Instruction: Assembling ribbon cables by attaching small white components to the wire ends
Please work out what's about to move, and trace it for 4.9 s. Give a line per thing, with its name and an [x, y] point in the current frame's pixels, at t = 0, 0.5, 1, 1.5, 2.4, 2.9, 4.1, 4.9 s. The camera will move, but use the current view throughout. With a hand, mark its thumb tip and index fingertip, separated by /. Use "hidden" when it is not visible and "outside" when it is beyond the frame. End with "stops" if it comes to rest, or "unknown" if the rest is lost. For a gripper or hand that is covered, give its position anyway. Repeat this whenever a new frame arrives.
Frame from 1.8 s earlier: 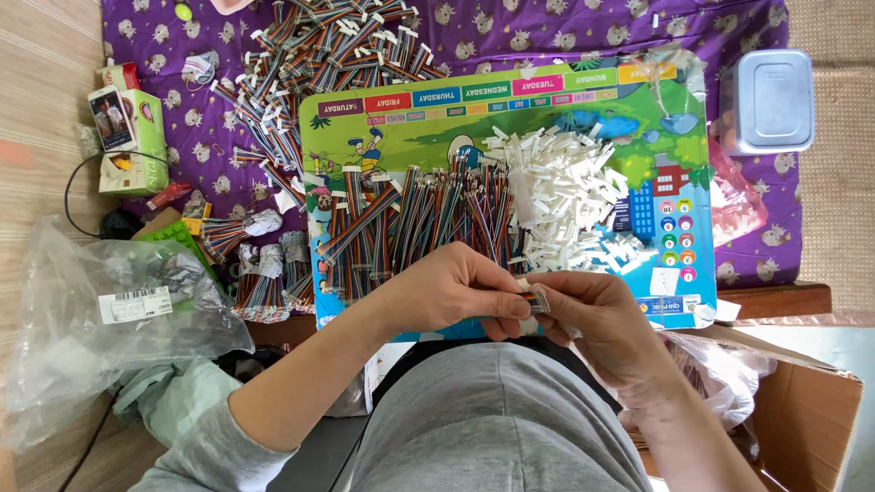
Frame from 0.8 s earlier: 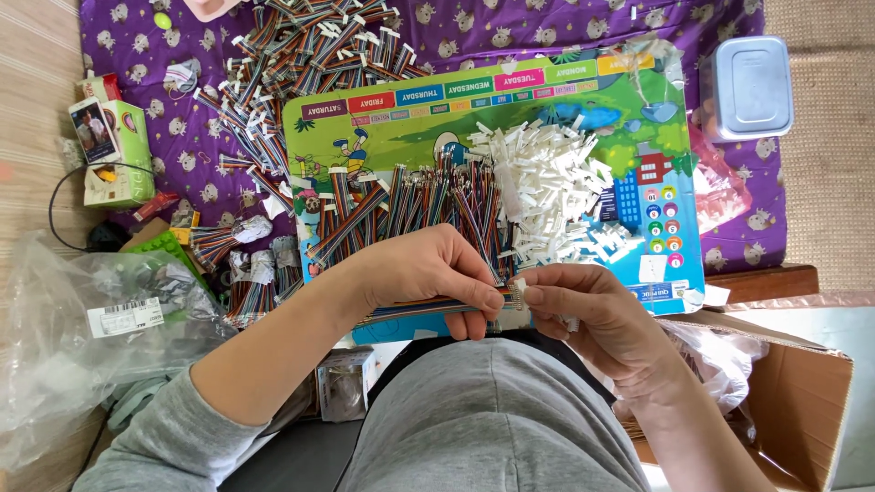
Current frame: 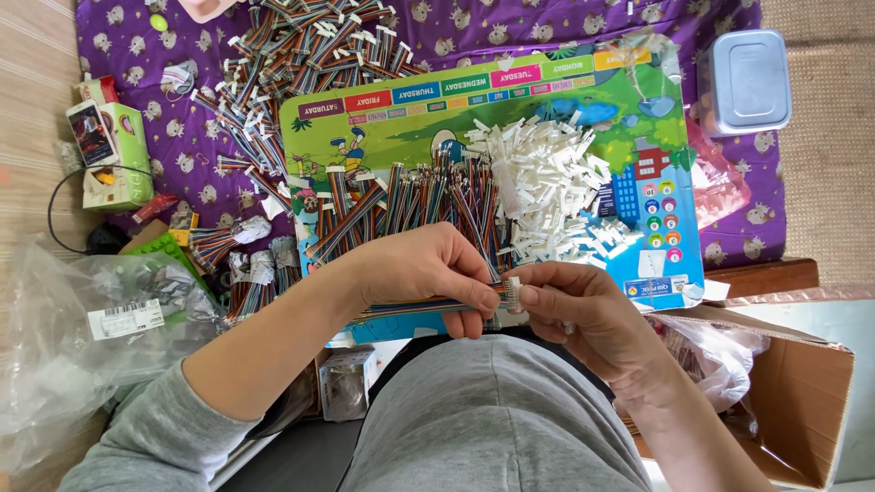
multicolored ribbon cable: [427, 306] [425, 307] [427, 310] [440, 310] [453, 303] [456, 305] [460, 301] [409, 250]
white plastic connector: [514, 294] [513, 298] [510, 302] [516, 298] [522, 286] [525, 289] [507, 287] [441, 227]
left hand: [494, 308]/[495, 312] [491, 311]/[495, 315] [490, 311]/[494, 319] [496, 307]/[502, 322] [494, 278]/[507, 282] [497, 276]/[505, 293] [492, 286]/[484, 313] [434, 249]/[436, 263]
right hand: [523, 301]/[509, 279] [518, 305]/[513, 294] [514, 308]/[514, 299] [514, 305]/[515, 296] [521, 290]/[514, 278] [525, 293]/[517, 280] [508, 295]/[506, 290] [511, 257]/[503, 267]

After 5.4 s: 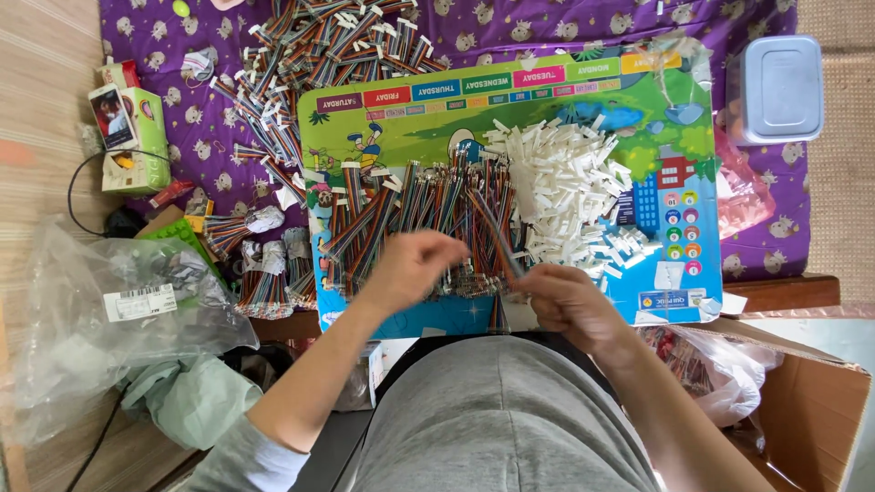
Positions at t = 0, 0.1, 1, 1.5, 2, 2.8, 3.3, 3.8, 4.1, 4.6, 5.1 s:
multicolored ribbon cable: [498, 238] [524, 231] [503, 237] [502, 304] [483, 306] [483, 308] [484, 315] [469, 273] [469, 298] [461, 307] [460, 322]
white plastic connector: hidden hidden hidden hidden hidden hidden hidden [542, 253] [523, 276] [519, 296] [526, 301]
left hand: [465, 253]/[468, 256] [486, 257]/[500, 249] [503, 205]/[522, 217] [550, 262]/[530, 289] [536, 267]/[536, 278] [522, 276]/[528, 271] [523, 282]/[530, 281] [502, 239]/[514, 237] [507, 301]/[515, 301] [508, 309]/[516, 305] [512, 328]/[516, 330]
right hand: [522, 280]/[521, 291] [552, 281]/[555, 289] [537, 312]/[530, 327] [544, 232]/[532, 237] [538, 235]/[512, 228] [536, 223]/[507, 243] [540, 231]/[526, 276] [545, 264]/[526, 229] [526, 285]/[508, 256] [528, 314]/[517, 297] [532, 306]/[521, 301]

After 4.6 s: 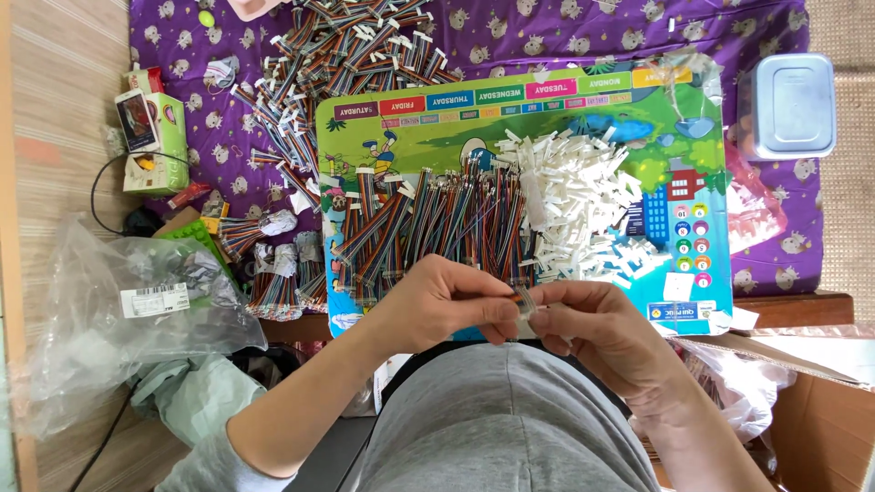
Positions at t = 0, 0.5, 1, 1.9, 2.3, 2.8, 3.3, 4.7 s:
multicolored ribbon cable: [472, 312] [472, 328] [455, 327] [452, 326] [456, 319] [466, 316] [475, 302] [388, 238]
white plastic connector: [528, 303] [537, 310] [541, 311] [530, 313] [527, 307] [523, 311] [525, 296] [418, 197]
left hand: [518, 315]/[526, 312] [521, 334]/[526, 337] [520, 331]/[518, 334] [512, 328]/[514, 336] [509, 322]/[512, 330] [503, 319]/[499, 342] [509, 303]/[496, 330] [473, 246]/[429, 225]
right hand: [537, 322]/[526, 305] [541, 314]/[530, 308] [545, 319]/[533, 302] [531, 322]/[526, 309] [526, 315]/[523, 308] [518, 315]/[517, 306] [521, 304]/[521, 295] [494, 271]/[507, 270]

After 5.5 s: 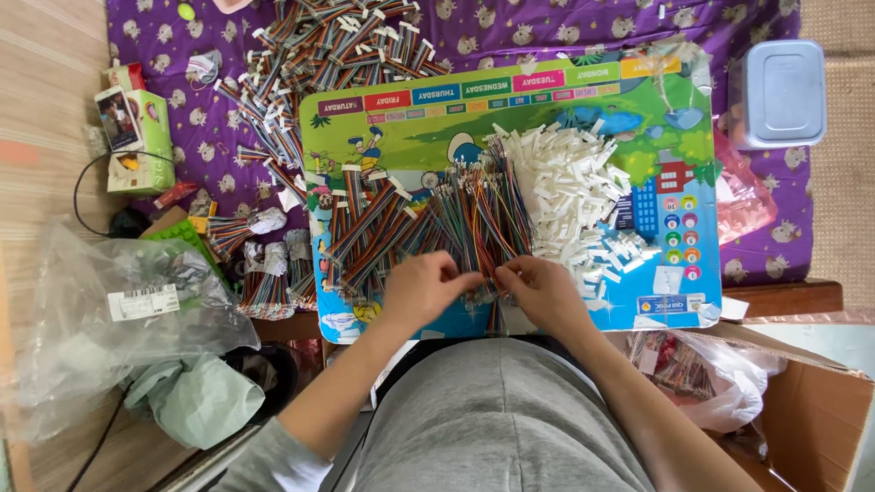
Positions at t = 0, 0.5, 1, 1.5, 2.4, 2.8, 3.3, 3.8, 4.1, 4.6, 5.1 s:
multicolored ribbon cable: [476, 239] [473, 272] [489, 230] [467, 251] [479, 323] [474, 321] [478, 321] [475, 319] [483, 297] [465, 307] [444, 327]
white plastic connector: hidden hidden hidden hidden hidden hidden hidden hidden hidden [523, 274] [509, 312]
left hand: [486, 278]/[457, 285] [465, 262]/[483, 256] [504, 283]/[480, 294] [477, 233]/[492, 228] [520, 291]/[516, 298] [514, 286]/[514, 293] [521, 293]/[521, 297] [514, 291]/[510, 299] [516, 274]/[522, 280] [502, 312]/[511, 316] [504, 334]/[505, 340]
right hand: [501, 271]/[498, 278] [515, 324]/[541, 346] [503, 304]/[524, 337] [496, 318]/[499, 343] [503, 239]/[488, 246] [515, 244]/[492, 254] [518, 253]/[500, 254] [513, 244]/[492, 267] [528, 242]/[509, 245] [525, 276]/[514, 248] [514, 320]/[506, 305]

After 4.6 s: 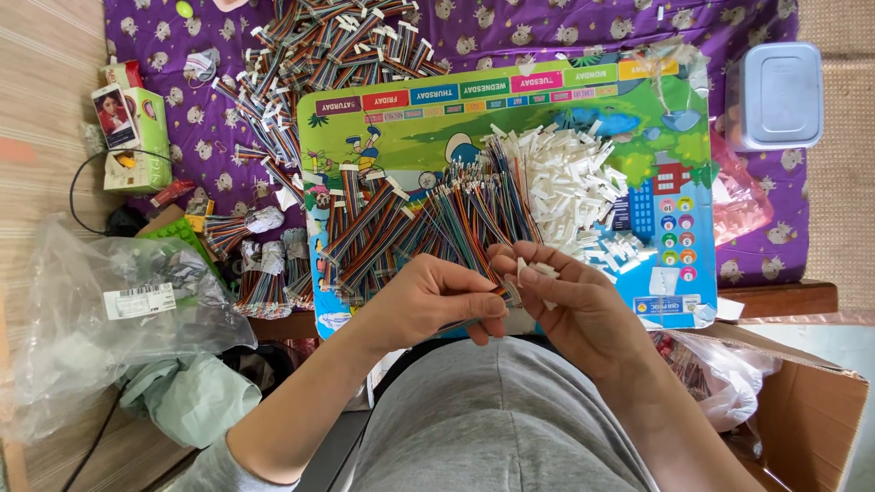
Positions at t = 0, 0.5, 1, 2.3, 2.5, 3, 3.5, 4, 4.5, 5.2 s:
multicolored ribbon cable: [465, 303] [443, 324] [426, 335] [443, 314] [444, 310] [448, 307] [439, 310] [442, 310] [441, 318] [389, 258]
white plastic connector: [522, 271] [508, 310] [512, 313] [501, 293] [500, 304] [504, 301] [490, 303] [490, 303] [491, 313] [416, 218]
left hand: [502, 308]/[510, 312] [503, 330]/[505, 337] [493, 333]/[494, 337] [492, 308]/[490, 319] [478, 316]/[478, 339] [491, 303]/[482, 336] [478, 307]/[471, 337] [478, 299]/[465, 321] [481, 309]/[472, 341] [417, 236]/[420, 253]
right hand: [525, 273]/[513, 245] [513, 317]/[505, 302] [523, 318]/[510, 301] [502, 299]/[496, 293] [502, 309]/[499, 301] [506, 301]/[504, 294] [492, 305]/[487, 297] [494, 305]/[491, 298] [494, 314]/[490, 311] [529, 263]/[532, 271]

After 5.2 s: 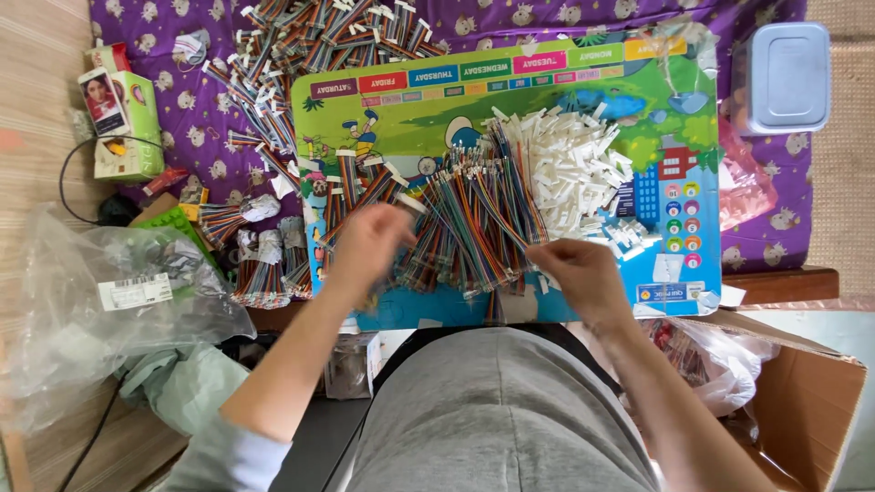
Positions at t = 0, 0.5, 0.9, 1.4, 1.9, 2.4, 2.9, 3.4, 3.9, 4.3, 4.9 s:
multicolored ribbon cable: [383, 246] [368, 221] stops
multicolored ribbon cable: [517, 205] [520, 209] [558, 232] [516, 217] [496, 254] [473, 305] [482, 302] [468, 301] [467, 273] [449, 295] [450, 312]
white plastic connector: [410, 204] [366, 167] stops
white plastic connector: hidden hidden hidden hidden hidden hidden hidden hidden [532, 244] [503, 278] [510, 298]
left hand: [412, 223]/[414, 241] [490, 252]/[499, 251] [515, 241]/[531, 222] [536, 273]/[543, 261] [521, 246]/[524, 254] [535, 255]/[516, 288] [528, 266]/[526, 270] [518, 269]/[517, 267] [497, 255]/[507, 260] [488, 296]/[501, 299] [492, 318]/[506, 320]
right hand: [526, 249]/[529, 258] [552, 254]/[545, 260] [559, 299]/[594, 329] [522, 300]/[514, 303] [511, 330]/[518, 337] [542, 229]/[518, 236] [527, 216]/[510, 237] [539, 227]/[510, 240] [538, 259]/[516, 225] [520, 274]/[501, 272] [513, 303]/[493, 295]

